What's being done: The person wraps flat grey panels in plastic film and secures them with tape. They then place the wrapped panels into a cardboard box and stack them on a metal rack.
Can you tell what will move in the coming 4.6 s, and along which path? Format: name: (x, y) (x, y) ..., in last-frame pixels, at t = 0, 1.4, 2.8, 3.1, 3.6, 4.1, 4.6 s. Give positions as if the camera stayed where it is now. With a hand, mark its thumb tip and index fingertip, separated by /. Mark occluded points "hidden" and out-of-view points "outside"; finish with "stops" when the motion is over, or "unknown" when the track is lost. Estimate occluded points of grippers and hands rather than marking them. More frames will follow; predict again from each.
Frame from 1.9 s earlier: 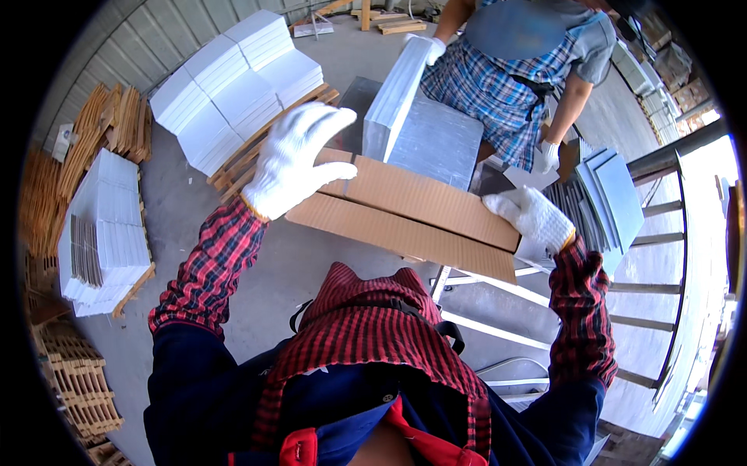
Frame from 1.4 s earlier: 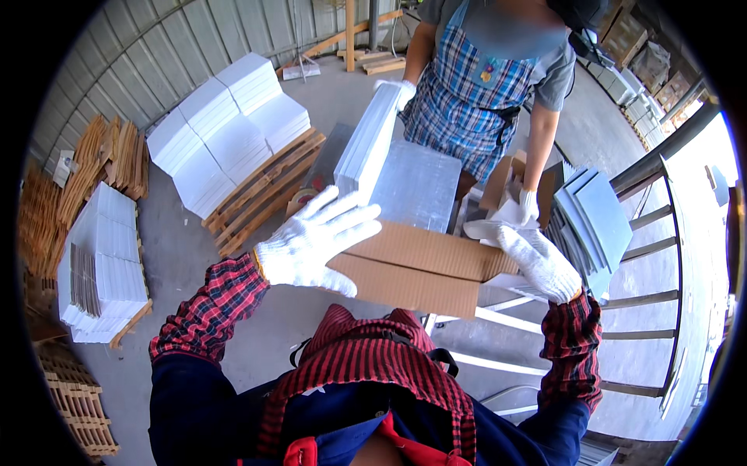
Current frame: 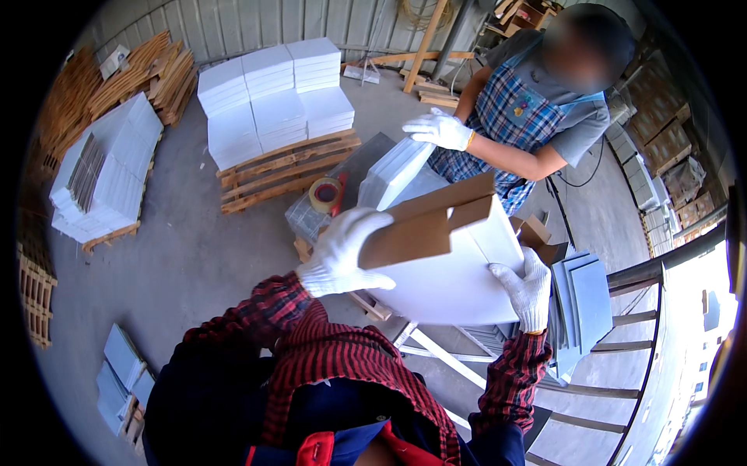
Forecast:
white cardboard box: (441, 256) (427, 284) (510, 255) (501, 228) (476, 263) (442, 268) (465, 188)
left hand: (385, 271)/(382, 216) (425, 299)/(435, 286) (394, 197)/(415, 177) (419, 108)/(433, 133) (448, 142)/(457, 153) (456, 173)/(470, 177) (455, 130)/(458, 139)
right hand: (495, 264)/(506, 255) (416, 269)/(426, 241) (407, 371)/(433, 369) (388, 313)/(430, 319) (343, 285)/(374, 307) (319, 264)/(336, 275) (355, 189)/(368, 209)

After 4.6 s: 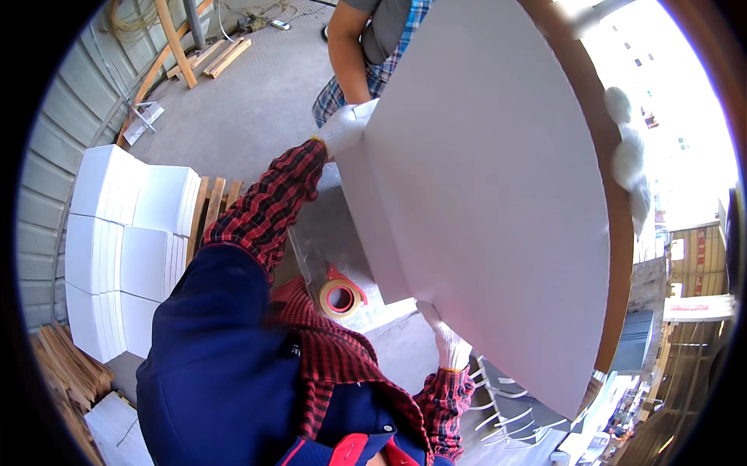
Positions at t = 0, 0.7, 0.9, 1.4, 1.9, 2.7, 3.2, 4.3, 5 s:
white cardboard box: (490, 204) (478, 205) (482, 220) (461, 235) (405, 230) (402, 223) (387, 236) (390, 228) (388, 226)
red tape dispenser with tape roll: (341, 296) (341, 296) (341, 296) (341, 296) (341, 296) (341, 296) (341, 296) (341, 296) (338, 325)
left hand: (376, 115)/(381, 118) (564, 87)/(545, 71) (521, 91)/(503, 79) (429, 166)/(446, 144) (381, 201)/(393, 181) (389, 165)/(362, 123) (404, 154)/(386, 116) (398, 257)/(440, 251) (396, 256)/(441, 249)
right hand: (414, 303)/(433, 297) (418, 291)/(432, 280) (418, 293)/(430, 284) (407, 296)/(421, 292) (431, 292)/(483, 256) (438, 271)/(445, 259) (436, 291)/(454, 265) (347, 323)/(371, 307) (344, 334)/(345, 327)

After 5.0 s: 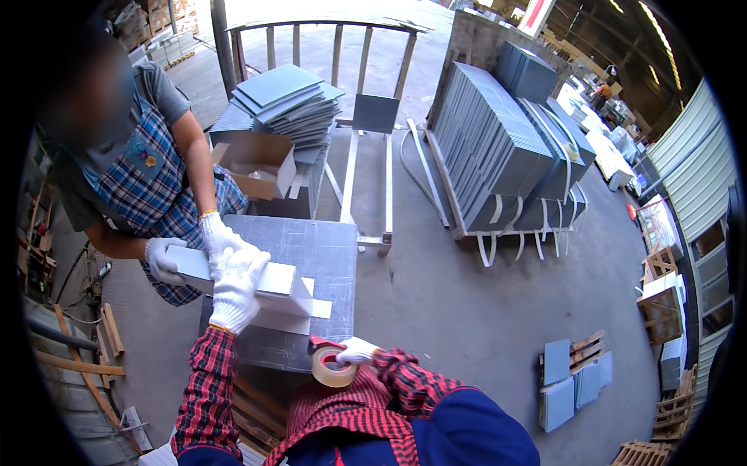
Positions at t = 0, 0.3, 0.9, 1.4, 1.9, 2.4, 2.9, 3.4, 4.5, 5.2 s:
red tape dispenser with tape roll: (331, 362) (419, 333) (433, 324) (390, 306) (305, 292) (246, 319) (191, 284) (191, 285) (362, 310) (393, 328)
left hand: (264, 295)/(265, 257) (287, 309)/(283, 277) (379, 296)/(400, 316) (338, 298)/(361, 300) (265, 276)/(287, 274) (174, 276)/(183, 270) (181, 254)/(185, 259) (179, 273)/(173, 267) (260, 309)/(264, 258) (303, 290)/(298, 273)
right hand: (340, 362)/(339, 357) (428, 338)/(422, 311) (449, 318)/(451, 283) (409, 308)/(416, 276) (343, 291)/(327, 266) (294, 325)/(261, 289) (215, 289)/(195, 263) (222, 289)/(195, 266) (391, 319)/(368, 299) (395, 322)/(382, 311)

